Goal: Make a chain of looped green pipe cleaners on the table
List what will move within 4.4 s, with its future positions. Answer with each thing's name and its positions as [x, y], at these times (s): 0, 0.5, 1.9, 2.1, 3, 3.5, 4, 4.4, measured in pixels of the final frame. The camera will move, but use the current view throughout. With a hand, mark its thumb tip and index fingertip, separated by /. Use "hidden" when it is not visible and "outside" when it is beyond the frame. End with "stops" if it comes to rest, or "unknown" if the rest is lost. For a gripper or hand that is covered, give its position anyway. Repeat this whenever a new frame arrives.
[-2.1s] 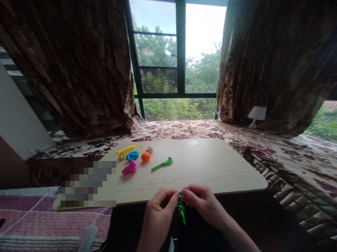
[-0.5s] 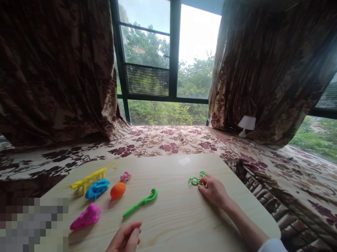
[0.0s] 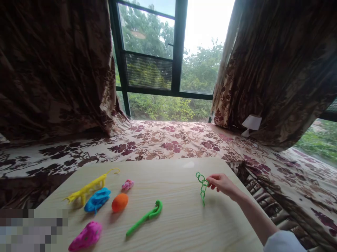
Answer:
thin green clay rope: [158, 210] [158, 210] [174, 242] [180, 244] outside outside outside outside
right hand: [209, 177]/[209, 183] [208, 196]/[205, 196] [169, 246]/[166, 239] [180, 249]/[178, 246] outside/[173, 242] outside outside outside/[167, 237]

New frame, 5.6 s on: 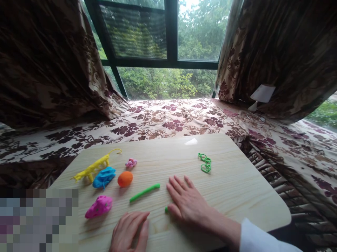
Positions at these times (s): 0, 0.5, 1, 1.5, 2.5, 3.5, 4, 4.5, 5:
thin green clay rope: [178, 208] [177, 206] [182, 200] [183, 206] [186, 209] [189, 216] [184, 203] [184, 197] [184, 195]
right hand: [170, 212]/[168, 189] [169, 210]/[166, 188] [201, 201]/[197, 200] [215, 197]/[204, 186] [222, 203]/[215, 192] [222, 203]/[215, 193] [216, 207]/[207, 191] [194, 214]/[186, 194] [192, 208]/[185, 190]

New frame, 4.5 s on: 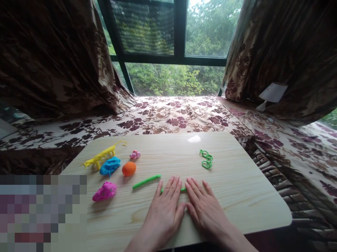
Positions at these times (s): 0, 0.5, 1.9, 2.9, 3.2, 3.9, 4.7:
thin green clay rope: [183, 189] [183, 187] [178, 204] [177, 195] [179, 204] [178, 192] [180, 194]
left hand: [184, 208]/[184, 185] [182, 208]/[184, 187] [167, 227]/[171, 202] [169, 220]/[170, 195] [173, 225]/[174, 198] [178, 213]/[177, 190] [173, 217]/[173, 192]
right hand: [191, 206]/[185, 187] [190, 200]/[184, 183] [185, 221]/[176, 198] [184, 217]/[179, 193] [186, 225]/[179, 200] [185, 213]/[181, 191] [191, 221]/[185, 197]

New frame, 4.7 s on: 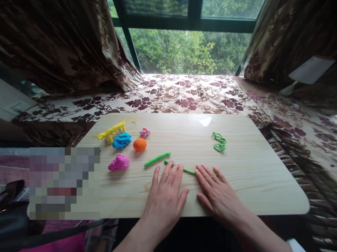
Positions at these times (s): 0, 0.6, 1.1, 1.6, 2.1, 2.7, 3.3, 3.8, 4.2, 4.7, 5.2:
thin green clay rope: [192, 173] [188, 177] [188, 180] [195, 177] [196, 174] [193, 174] [192, 181] [193, 186] [193, 179] [193, 184] [193, 186]
left hand: [185, 192]/[184, 170] [179, 187]/[182, 174] [174, 195]/[178, 175] [179, 171]/[189, 164] [179, 172]/[183, 171] [193, 193]/[190, 168] [190, 202]/[189, 175] [186, 213]/[187, 183] [185, 198]/[184, 173] [181, 207]/[181, 179] [179, 209]/[178, 181]
right hand: [201, 197]/[196, 176] [194, 196]/[188, 175] [194, 207]/[185, 185] [208, 184]/[202, 181] [217, 180]/[209, 177] [200, 191]/[196, 170] [201, 199]/[197, 176] [209, 207]/[202, 182] [209, 197]/[204, 172] [213, 209]/[207, 181] [213, 209]/[208, 180]

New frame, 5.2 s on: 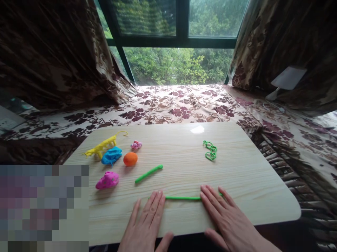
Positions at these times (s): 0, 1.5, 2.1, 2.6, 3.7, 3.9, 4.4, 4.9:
thin green clay rope: [184, 199] [189, 199] [177, 180] [179, 187] [188, 187] [188, 188] [190, 198] [189, 190]
thick green clay stick: [149, 174] [149, 174] [149, 174] [149, 174] [140, 165] [140, 168] stops
left hand: [170, 225]/[169, 195] [184, 230]/[183, 196] [167, 207]/[165, 181] [149, 195]/[155, 181] [137, 177]/[138, 172] [137, 174]/[138, 167] [178, 210]/[179, 183] [177, 209]/[174, 181]
right hand: [205, 223]/[199, 191] [205, 229]/[197, 195] [183, 204]/[180, 177] [188, 200]/[182, 179] [215, 207]/[207, 187] [216, 207]/[207, 187] [210, 223]/[203, 194] [209, 216]/[204, 186]

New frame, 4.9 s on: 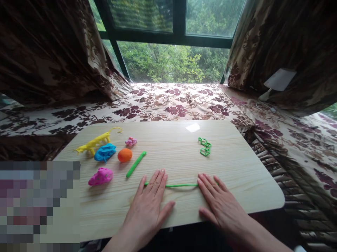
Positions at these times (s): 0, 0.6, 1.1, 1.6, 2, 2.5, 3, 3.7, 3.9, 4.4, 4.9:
thin green clay rope: [183, 185] [182, 175] [186, 173] [187, 169] [184, 171] [193, 180] [189, 186] [188, 182] [187, 182] [187, 180] [183, 186]
left hand: [171, 204]/[169, 177] [180, 192]/[174, 166] [201, 199]/[195, 172] [199, 193]/[194, 169] [153, 176]/[156, 167] [155, 191]/[161, 183] [169, 212]/[168, 184] [168, 207]/[164, 178] [167, 212]/[163, 182] [165, 212]/[160, 182] [155, 212]/[156, 186]
right hand: [202, 210]/[197, 182] [195, 194]/[193, 170] [209, 199]/[205, 176] [212, 193]/[208, 173] [222, 177]/[218, 175] [235, 177]/[228, 171] [176, 212]/[170, 187] [179, 210]/[174, 183] [180, 214]/[176, 185] [179, 211]/[176, 183] [161, 218]/[157, 190]

